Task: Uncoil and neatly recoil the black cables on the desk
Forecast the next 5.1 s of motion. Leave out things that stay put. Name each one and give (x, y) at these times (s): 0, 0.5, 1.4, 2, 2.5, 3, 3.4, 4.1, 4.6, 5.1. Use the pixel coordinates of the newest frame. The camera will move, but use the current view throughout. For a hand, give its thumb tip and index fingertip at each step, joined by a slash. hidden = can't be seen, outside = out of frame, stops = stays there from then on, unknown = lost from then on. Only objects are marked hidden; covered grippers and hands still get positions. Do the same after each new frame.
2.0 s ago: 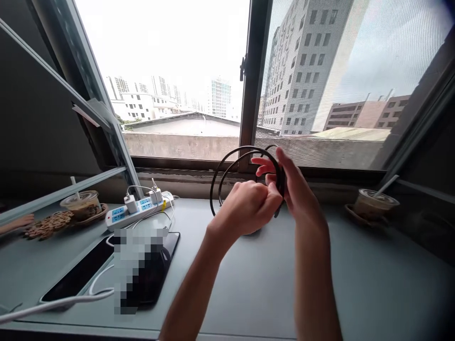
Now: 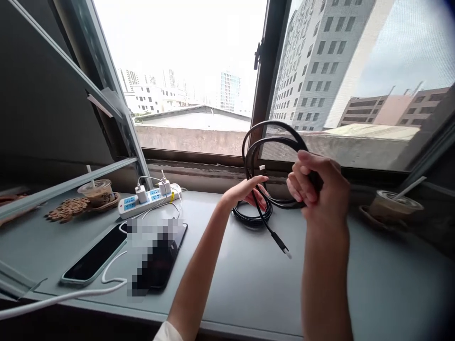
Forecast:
black cable: (276, 166) (271, 150) (270, 164) (266, 175) (268, 172) (255, 183) (260, 180) (245, 185) (258, 186) (253, 202)
left hand: (270, 177)/(269, 197) (257, 154)/(263, 168) (249, 149)/(236, 169) (245, 136)/(247, 164) (255, 142)/(256, 151) (251, 150)/(244, 165) (237, 142)/(235, 158) (242, 161)/(246, 159) (246, 186)/(242, 176) (238, 202)/(240, 193)
right hand: (296, 154)/(310, 183) (310, 156)/(313, 192) (299, 146)/(298, 123) (280, 153)/(278, 139) (284, 147)/(282, 141) (274, 159)/(260, 170) (270, 163)/(274, 138) (261, 161)/(261, 152) (270, 170)/(270, 166) (265, 189)/(266, 190)

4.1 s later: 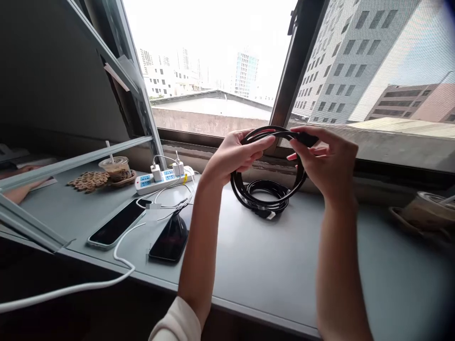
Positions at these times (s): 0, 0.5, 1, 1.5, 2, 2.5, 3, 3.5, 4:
black cable: (267, 168) (276, 173) (268, 190) stops
left hand: (269, 139)/(272, 138) (264, 172)/(260, 162) (252, 189)/(254, 180) (254, 182)/(251, 177) (253, 181)/(250, 178) (247, 186)/(245, 183) (243, 194)/(239, 196) (247, 190)/(242, 197) (245, 191)/(242, 199)
right hand: (292, 141)/(292, 131) (293, 156)/(292, 153) (282, 178)/(283, 179) (279, 178)/(280, 179) (279, 179)/(279, 181) (289, 189)/(290, 188) (293, 207)/(295, 206) stops

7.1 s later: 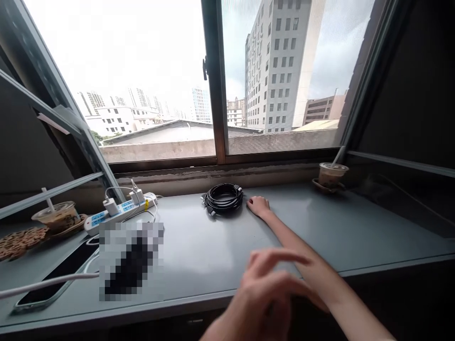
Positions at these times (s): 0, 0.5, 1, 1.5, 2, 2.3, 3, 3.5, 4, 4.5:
black cable: (224, 196) (224, 196) (224, 196) (224, 196) (226, 196) (223, 195) (206, 201) (182, 203) (180, 202) (178, 201)
black cable: (223, 203) (223, 203) (223, 203) (223, 203) (223, 203) (224, 203) (204, 209) (180, 211) stops

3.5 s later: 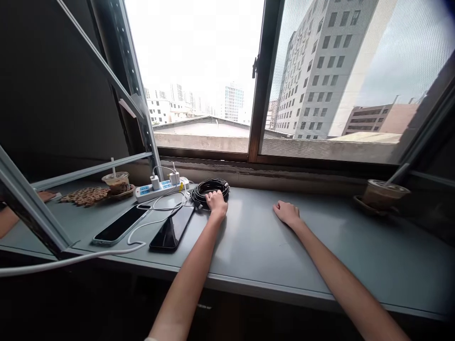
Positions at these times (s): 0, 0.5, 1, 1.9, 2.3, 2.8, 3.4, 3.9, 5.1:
black cable: (211, 190) (210, 189) (209, 187) (257, 203) (258, 211) (257, 206) (258, 213) (259, 213) (269, 226)
left hand: (220, 202)/(222, 196) (224, 193)/(220, 193) (222, 187)/(220, 189) (269, 214)/(265, 212) (272, 224)/(263, 227) (269, 213)/(265, 214) (274, 226)/(265, 228) (277, 222)/(265, 228) (284, 238)/(280, 250)

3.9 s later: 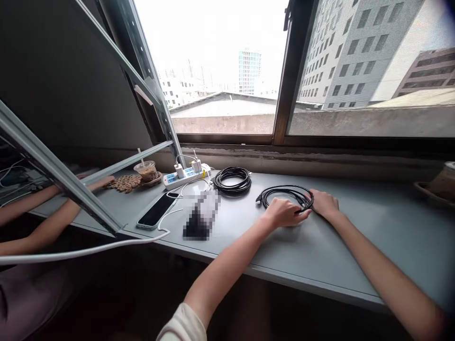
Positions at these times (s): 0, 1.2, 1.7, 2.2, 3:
black cable: (286, 200) (297, 214) (297, 214) (282, 203) (280, 200)
left hand: (310, 213)/(295, 217) (318, 229)/(312, 240) (318, 227)/(311, 232) (301, 215)/(297, 211) (148, 231)/(148, 243)

